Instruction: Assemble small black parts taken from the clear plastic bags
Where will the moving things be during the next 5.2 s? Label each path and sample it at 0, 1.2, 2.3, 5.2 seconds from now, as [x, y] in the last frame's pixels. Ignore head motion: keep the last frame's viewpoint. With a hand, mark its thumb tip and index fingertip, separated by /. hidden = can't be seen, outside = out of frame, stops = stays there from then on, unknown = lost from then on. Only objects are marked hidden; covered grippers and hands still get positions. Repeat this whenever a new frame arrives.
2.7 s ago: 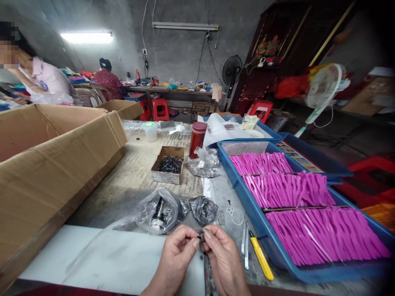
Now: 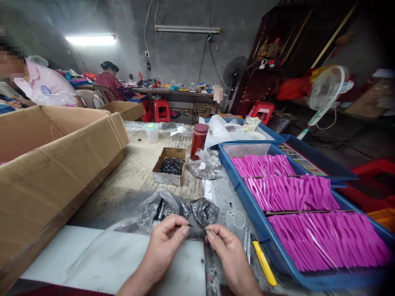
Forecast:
left hand: [189, 228]/[189, 230] [162, 214]/[167, 221] [165, 214]/[171, 217] [160, 215]/[164, 223]
right hand: [207, 231]/[206, 236] [207, 215]/[204, 220] [208, 216]/[206, 222] [211, 220]/[203, 219]

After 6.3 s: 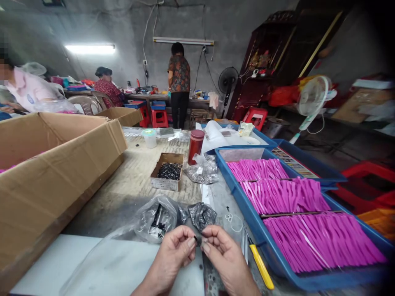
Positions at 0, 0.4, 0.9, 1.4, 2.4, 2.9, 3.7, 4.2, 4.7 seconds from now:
small black plastic part: [196, 238] [197, 240] [197, 242] [198, 242] [198, 246] [199, 249] [184, 217] hidden hidden
left hand: [197, 237]/[195, 242] [198, 241]/[197, 247] [198, 241]/[196, 247] [199, 243]/[197, 248] [200, 246]/[197, 253] [202, 247]/[198, 257] [185, 218]/[182, 224] [167, 165]/[170, 162] [159, 225]/[161, 234]
right hand: [202, 244]/[201, 235] [202, 245]/[201, 239] [202, 247]/[201, 240] [202, 247]/[201, 242] [203, 248]/[203, 242] [202, 249]/[203, 239] [211, 228]/[208, 223] [205, 221]/[201, 225] [205, 221]/[203, 226]

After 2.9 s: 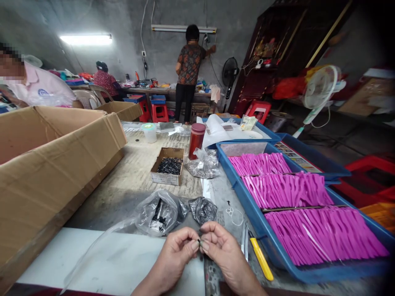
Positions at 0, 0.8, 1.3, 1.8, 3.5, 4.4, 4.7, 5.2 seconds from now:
small black plastic part: [199, 243] [184, 211] hidden hidden hidden hidden hidden hidden
small black plastic part: hidden hidden hidden hidden hidden hidden [165, 215] [190, 233]
left hand: [202, 241]/[198, 250] [185, 213]/[182, 219] [167, 159]/[169, 156] [159, 219]/[162, 227] [163, 215]/[168, 223] [157, 216]/[167, 215] [165, 219]/[166, 209] [191, 241]/[193, 230]
right hand: [202, 243]/[203, 233] [211, 222]/[208, 216] [205, 215]/[201, 219] [206, 215]/[203, 219] [211, 218]/[200, 219] [208, 216]/[202, 218] [205, 219]/[204, 218] [192, 234]/[193, 235]

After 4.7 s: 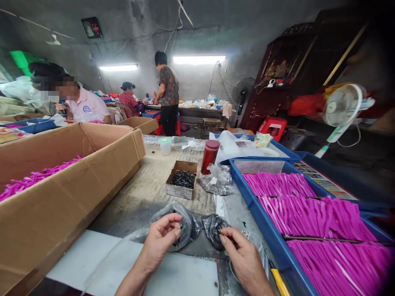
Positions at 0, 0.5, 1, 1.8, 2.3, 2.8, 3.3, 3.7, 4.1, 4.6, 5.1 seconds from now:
small black plastic part: [181, 227] [206, 250] [208, 252] [209, 253] [209, 256] [210, 257] [211, 258] [211, 259] [210, 260] [209, 258] [208, 255]
left hand: [182, 230]/[182, 221] [207, 258]/[208, 246] [208, 258]/[212, 251] [204, 258]/[208, 266] [205, 260]/[209, 269] [206, 259]/[209, 270] [206, 261]/[209, 270] [207, 261]/[210, 273] [206, 260]/[210, 272] [204, 260]/[208, 273] [204, 259]/[209, 269]
right hand: [221, 237]/[219, 236] [208, 250]/[209, 252] [211, 249]/[209, 252] [212, 250]/[212, 254] [213, 252]/[213, 259] [215, 253]/[213, 260] [214, 254]/[215, 263] [215, 257]/[214, 266] [213, 259]/[212, 266] [211, 258]/[209, 264] [210, 258]/[206, 262]

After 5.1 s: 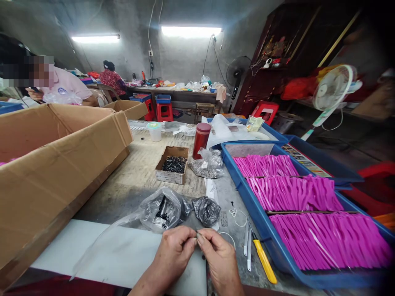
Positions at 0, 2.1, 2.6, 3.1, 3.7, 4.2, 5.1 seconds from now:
small black plastic part: hidden hidden hidden hidden hidden [186, 226] [194, 232]

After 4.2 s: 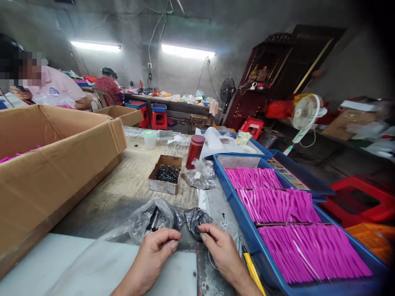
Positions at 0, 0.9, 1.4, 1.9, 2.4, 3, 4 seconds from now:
small black plastic part: [178, 240] [186, 247] [183, 251] [181, 256] [179, 264] [182, 264] [183, 256]
left hand: [177, 243]/[182, 243] [189, 252]/[190, 242] [185, 257]/[186, 245] [183, 262]/[185, 249] [182, 272]/[184, 258] [185, 270]/[186, 257] [187, 262]/[187, 254]
right hand: [203, 234]/[196, 231] [208, 240]/[205, 235] unknown

